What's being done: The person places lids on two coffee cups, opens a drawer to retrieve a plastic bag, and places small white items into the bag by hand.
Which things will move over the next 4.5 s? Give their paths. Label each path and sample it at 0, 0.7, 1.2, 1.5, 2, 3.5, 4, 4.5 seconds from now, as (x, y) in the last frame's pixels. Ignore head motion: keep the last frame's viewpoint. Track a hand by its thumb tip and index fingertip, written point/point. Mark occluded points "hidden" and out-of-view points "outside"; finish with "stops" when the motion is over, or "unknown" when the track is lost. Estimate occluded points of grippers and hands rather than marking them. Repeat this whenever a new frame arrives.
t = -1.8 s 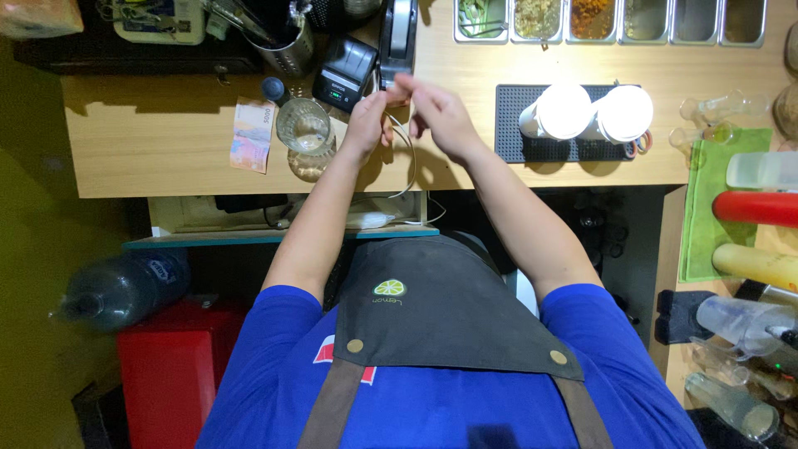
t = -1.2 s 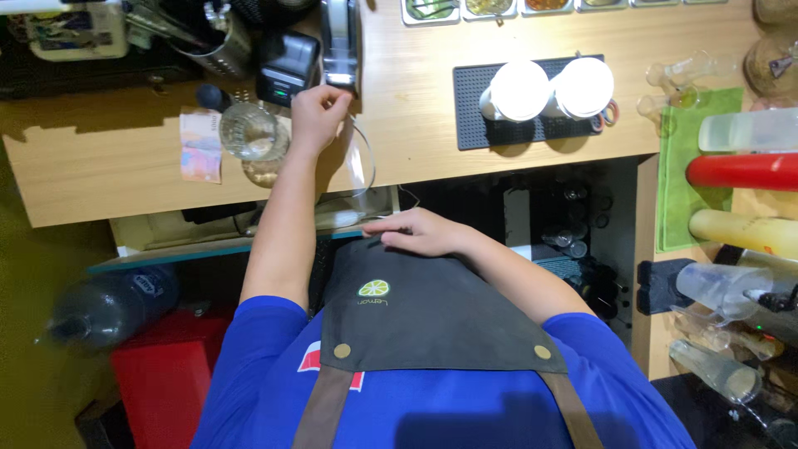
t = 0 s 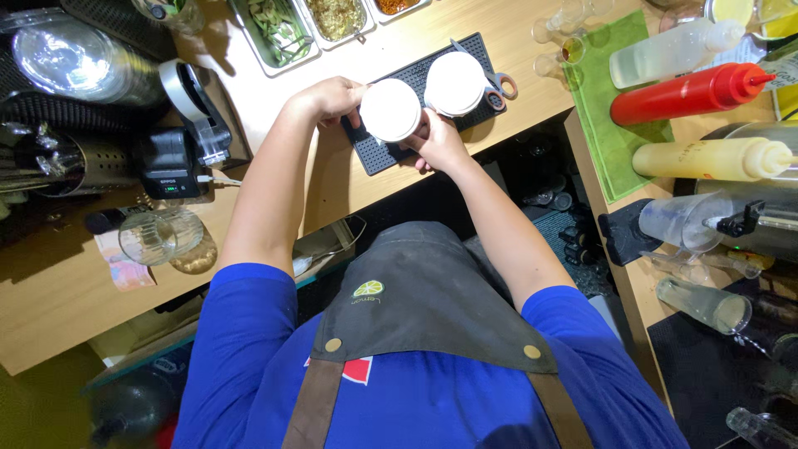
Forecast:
left hand: (368, 89)/(367, 107) (361, 96)/(387, 102) (225, 184)/(251, 170) (203, 172)/(240, 164) (197, 166)/(244, 160) (436, 55)/(438, 39) (428, 71)/(424, 64) (456, 58)/(438, 81)
right hand: (400, 135)/(411, 123) (395, 153)/(396, 149) (299, 185)/(283, 165) (222, 155)/(213, 145) (218, 180)/(209, 175) (451, 153)/(454, 156) (456, 117)/(469, 110) (447, 133)/(440, 130)

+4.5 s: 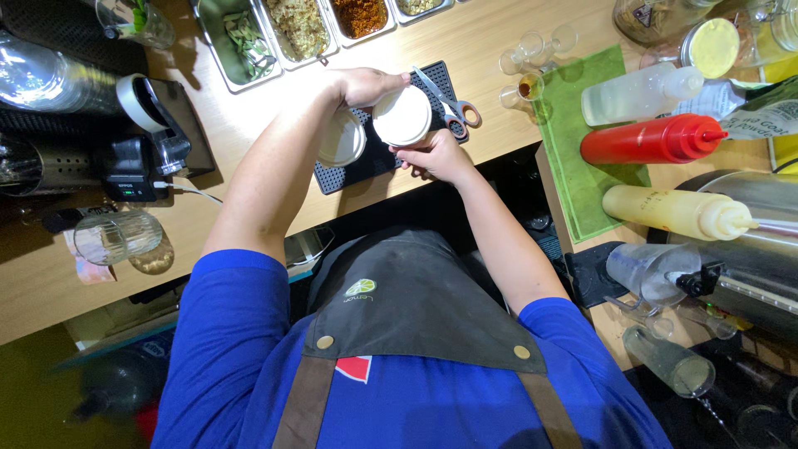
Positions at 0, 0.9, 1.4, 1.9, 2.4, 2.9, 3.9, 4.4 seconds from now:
white lidded paper cup: (401, 116) (382, 110) stops
drawer with teal front: (143, 327) (143, 327) (143, 327) (145, 326) (181, 312) (180, 310) (194, 306) (186, 299)
left hand: (412, 78)/(401, 96) (334, 207)/(337, 194) (255, 279)/(297, 259) (175, 316)/(184, 328) (219, 308)/(217, 307) (232, 309)/(237, 304) (198, 324)/(199, 321) (139, 338)/(146, 334)
right hand: (399, 154)/(394, 150) (395, 176)/(390, 178) (288, 326)/(288, 328) (271, 294)/(268, 279) (277, 313)/(275, 297) (276, 304)/(281, 297) (272, 295)/(282, 295) (255, 307)/(266, 302)

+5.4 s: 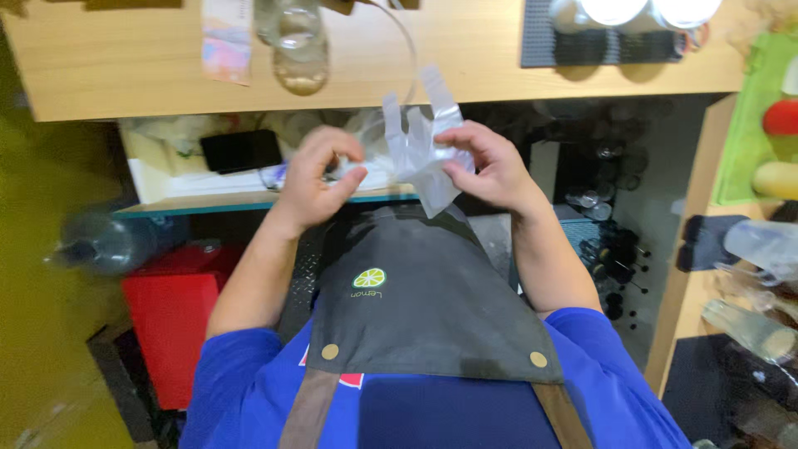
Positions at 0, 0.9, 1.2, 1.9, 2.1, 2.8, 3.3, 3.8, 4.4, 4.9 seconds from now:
white lidded paper cup: (596, 12) (596, 12) (596, 12) (596, 12) (596, 12) (596, 12) (596, 12) outside outside outside
small translucent plastic bag: (421, 147) (534, 198) (535, 200) (561, 181) (528, 162) (517, 152) (522, 117) (543, 41) (551, 18) (521, 28)
left hand: (370, 173)/(364, 157) (548, 218)/(544, 212) (528, 212)/(525, 208) (542, 198)/(544, 186) (509, 141)/(515, 131) (502, 149)/(510, 130) (497, 109)/(514, 95) (511, 56)/outside (526, 29)/outside outside
right hand: (447, 170)/(439, 144) (539, 234)/(554, 219) (558, 200)/(561, 202) (579, 157)/(579, 157) (552, 175)/(552, 169) (529, 164)/(540, 158) (527, 148)/(544, 113) (628, 31)/outside outside (575, 33)/outside

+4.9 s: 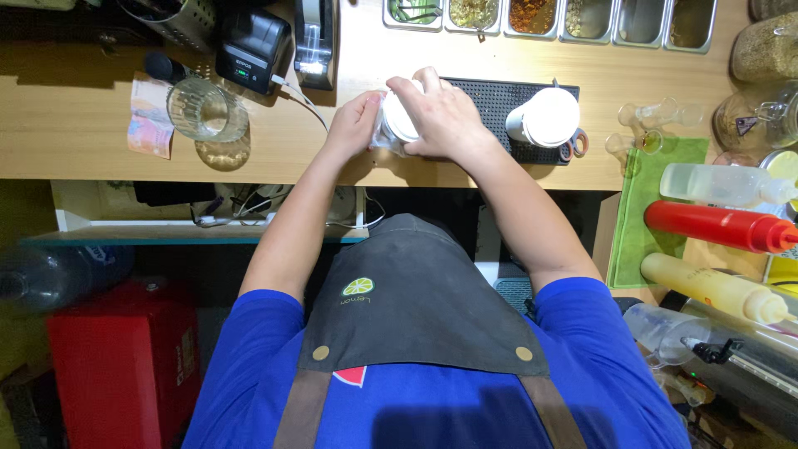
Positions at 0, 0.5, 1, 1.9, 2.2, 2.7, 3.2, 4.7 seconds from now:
white lidded paper cup: (400, 116) (392, 108) (372, 118) (398, 133) (411, 133) (408, 135) (399, 133) (377, 120)
white lidded paper cup: (546, 118) (546, 118) (546, 118) (546, 118) (546, 118) (546, 118) (525, 116) (538, 79)
small translucent plastic bag: (387, 135) (390, 115) (370, 126) (407, 139) (406, 135) (410, 139) (405, 136) (390, 120)
left hand: (375, 97)/(385, 97) (384, 141)/(368, 123) (361, 152)/(363, 158) (370, 129)/(360, 113) (367, 125)/(358, 102) (365, 132)/(360, 109) (368, 127)/(361, 101) (374, 127)/(370, 95)
right hand: (407, 150)/(391, 79) (389, 142)/(429, 83) (382, 145)/(376, 86) (452, 143)/(464, 150) (422, 171)/(430, 139) (486, 167)/(507, 111) (516, 144)/(540, 80) (419, 96)/(420, 89)

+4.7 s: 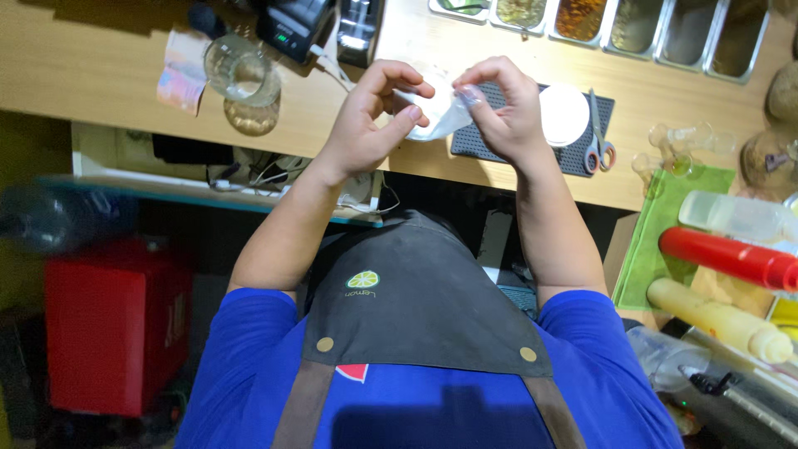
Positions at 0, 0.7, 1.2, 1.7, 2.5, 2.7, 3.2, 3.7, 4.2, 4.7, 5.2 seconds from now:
white lidded paper cup: (426, 107) (433, 89) (434, 100) (424, 133) (472, 85) (472, 79) (521, 92) stops
drawer with teal front: (218, 175) (218, 175) (218, 175) (218, 175) (218, 175) (218, 175) (218, 175) (218, 175) (242, 183) (362, 179) (362, 179)
small translucent plastic bag: (434, 110) (435, 79) (439, 93) (428, 123) (262, 194) (259, 182) (298, 158) stops
pack of plastic bags: hidden hidden hidden hidden hidden hidden hidden hidden (174, 173) (244, 164) (375, 185)
left hand: (416, 114)/(418, 80) (399, 147)/(392, 110) (418, 149)/(402, 110) (389, 149)/(397, 134) (202, 188)/(205, 184) (215, 172)/(215, 169) (209, 121)/(196, 107) (206, 127)/(197, 110) (165, 174)/(169, 160) (220, 169)/(236, 149) (354, 182)/(369, 158)
right hand: (464, 90)/(467, 82) (434, 95)/(441, 94) (443, 148)/(417, 72) (436, 174)/(412, 113) (466, 119)/(463, 50) (460, 109)/(468, 44) (389, 119)/(396, 68) (268, 217)/(268, 199) (255, 217)/(249, 203) (297, 196)/(304, 191) (456, 210)/(457, 207)

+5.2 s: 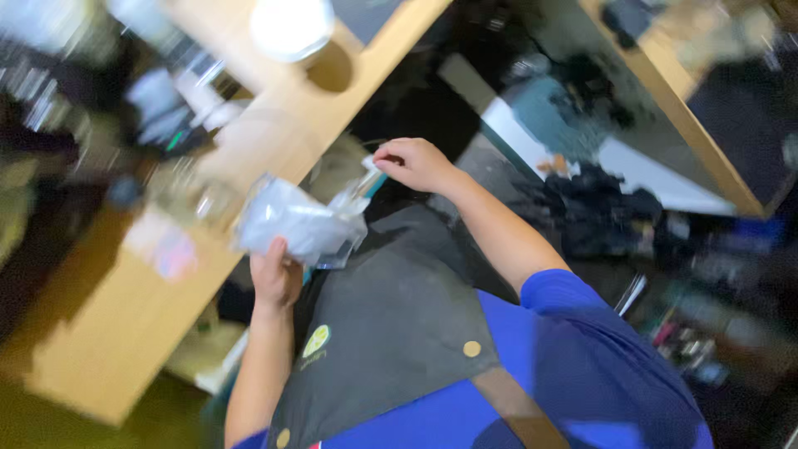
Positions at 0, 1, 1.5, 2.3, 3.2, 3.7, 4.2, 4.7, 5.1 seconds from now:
pack of plastic bags: (299, 222) (458, 96) (462, 62) (461, 95) (330, 197) (256, 227) (263, 285) hidden hidden
long translucent plastic bag: hidden hidden hidden hidden hidden (310, 289) (375, 281) (311, 222) (333, 209)
left hand: (281, 241)/(272, 208) (449, 98)/(447, 95) (437, 69)/(447, 58) (428, 105)/(434, 98) (361, 208)/(310, 184) (274, 232)/(244, 226) (256, 285)/(244, 276) (265, 281)/(262, 266) (356, 230)/(335, 179)
right hand: (380, 165)/(378, 161) (635, 35)/outside (559, 77)/(562, 65) (523, 105)/(526, 94) (359, 206)/(352, 201) (354, 287)/(349, 291) (445, 196)/(435, 190) (367, 131)/(363, 106) (357, 183)/(358, 168)

